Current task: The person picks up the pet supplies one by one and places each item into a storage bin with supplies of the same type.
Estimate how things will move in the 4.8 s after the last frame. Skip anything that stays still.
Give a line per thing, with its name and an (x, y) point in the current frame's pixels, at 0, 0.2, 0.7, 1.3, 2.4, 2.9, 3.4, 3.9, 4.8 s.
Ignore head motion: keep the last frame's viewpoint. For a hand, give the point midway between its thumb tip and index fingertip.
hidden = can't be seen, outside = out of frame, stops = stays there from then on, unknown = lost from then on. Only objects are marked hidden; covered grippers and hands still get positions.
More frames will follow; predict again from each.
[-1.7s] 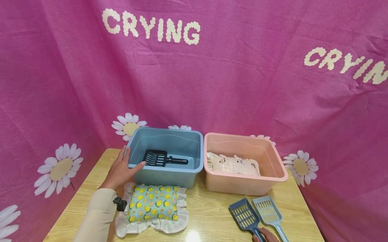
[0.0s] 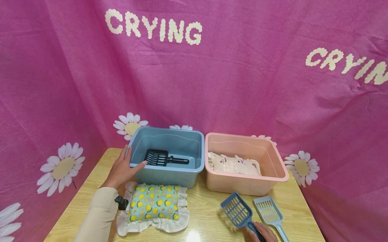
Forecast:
dark blue litter scoop: (240, 215) (239, 214) (237, 212) (233, 209) (227, 202) (223, 198) (220, 194) (215, 185) (213, 173)
right hand: (250, 221) (250, 220) (248, 217) (245, 215) (239, 208) (236, 205) (232, 201) (228, 192) (225, 180)

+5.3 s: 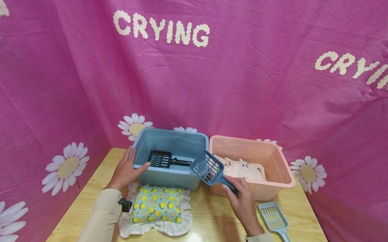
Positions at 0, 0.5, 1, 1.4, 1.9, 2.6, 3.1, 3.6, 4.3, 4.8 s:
dark blue litter scoop: (213, 171) (209, 166) (205, 162) (202, 158) (198, 155) (193, 152) (191, 151) (189, 150) (181, 150) (175, 150)
right hand: (225, 178) (222, 173) (217, 168) (214, 165) (211, 161) (207, 158) (204, 156) (202, 154) (194, 154) (188, 152)

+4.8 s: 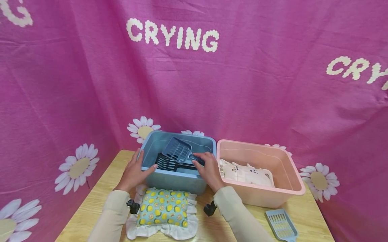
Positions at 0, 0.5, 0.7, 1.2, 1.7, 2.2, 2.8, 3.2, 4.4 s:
dark blue litter scoop: (182, 153) (177, 152) (177, 153) (177, 155) (175, 158) (175, 160) (174, 162) (174, 164) (169, 166)
right hand: (195, 156) (190, 155) (190, 156) (190, 157) (189, 159) (189, 160) (188, 161) (188, 162) (187, 159)

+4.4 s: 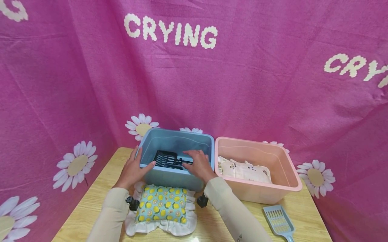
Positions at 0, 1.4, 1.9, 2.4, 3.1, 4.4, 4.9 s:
right hand: (185, 156) (187, 155) (194, 154) (199, 159) (210, 163) (234, 185) (245, 196)

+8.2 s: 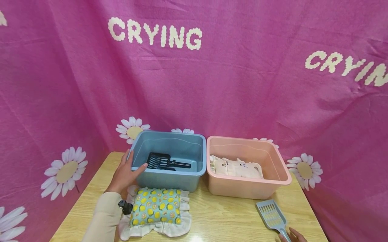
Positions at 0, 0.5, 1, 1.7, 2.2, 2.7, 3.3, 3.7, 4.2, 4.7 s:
light blue litter scoop: (274, 219) (274, 219) (275, 220) (275, 219) (274, 220) (266, 218) (251, 213) (242, 206) (233, 192) (220, 177)

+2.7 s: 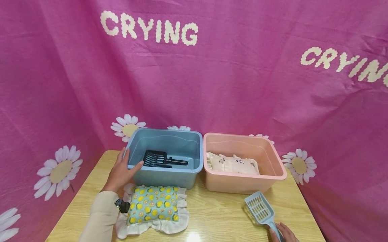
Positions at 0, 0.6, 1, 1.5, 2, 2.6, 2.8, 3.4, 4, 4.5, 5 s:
light blue litter scoop: (263, 213) (248, 209) (240, 202) (231, 189) (218, 175) (202, 164) (197, 163) (188, 155) (182, 153) (172, 150) (162, 151)
right hand: (273, 221) (261, 218) (252, 210) (244, 197) (232, 182) (217, 170) (213, 168) (204, 161) (198, 159) (188, 155) (179, 153)

